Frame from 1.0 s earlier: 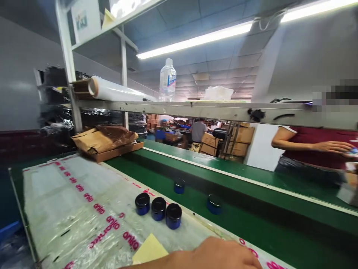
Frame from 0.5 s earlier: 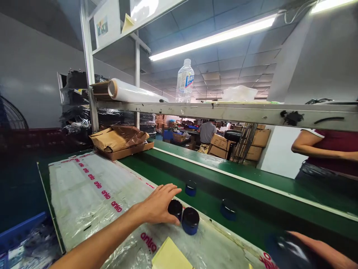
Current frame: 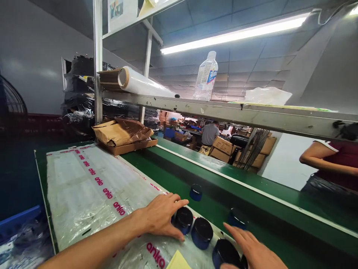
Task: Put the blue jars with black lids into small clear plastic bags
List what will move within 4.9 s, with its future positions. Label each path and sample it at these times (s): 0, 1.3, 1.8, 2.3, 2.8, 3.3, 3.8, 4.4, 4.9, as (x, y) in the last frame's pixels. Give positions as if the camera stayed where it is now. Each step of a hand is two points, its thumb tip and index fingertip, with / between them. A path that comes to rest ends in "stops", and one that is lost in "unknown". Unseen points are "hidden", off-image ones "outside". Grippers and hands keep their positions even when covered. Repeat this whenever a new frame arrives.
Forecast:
blue jar with black lid: (183, 220) (134, 189) stops
blue jar with black lid: (196, 192) (188, 213) (192, 226) (191, 230) (192, 228) (192, 228) (192, 228) (192, 228) hidden
blue jar with black lid: (238, 218) (238, 218) (238, 218) (238, 218) (238, 218) (238, 218) (216, 202) (212, 198) (158, 225)
blue jar with black lid: (225, 256) (225, 256) (224, 257) (214, 241) (217, 242) (215, 242) (204, 238) stops
blue jar with black lid: (244, 263) (244, 263) (244, 263) (244, 263) (244, 263) (249, 263) (240, 266) (243, 267) (208, 240)
left hand: (186, 244)/(189, 205) (175, 227)/(179, 199) (189, 238)/(200, 215) (187, 244)/(198, 224) outside/(232, 235) (214, 258)/(226, 241) (224, 212)/(222, 194) (221, 210)/(221, 190) (164, 232)/(164, 215)
right hand: (220, 260)/(216, 220) (190, 226)/(183, 195) outside/(208, 242) (223, 237)/(220, 215) outside outside/(244, 250) outside/(227, 244) outside/(240, 240) (212, 255)/(202, 225)

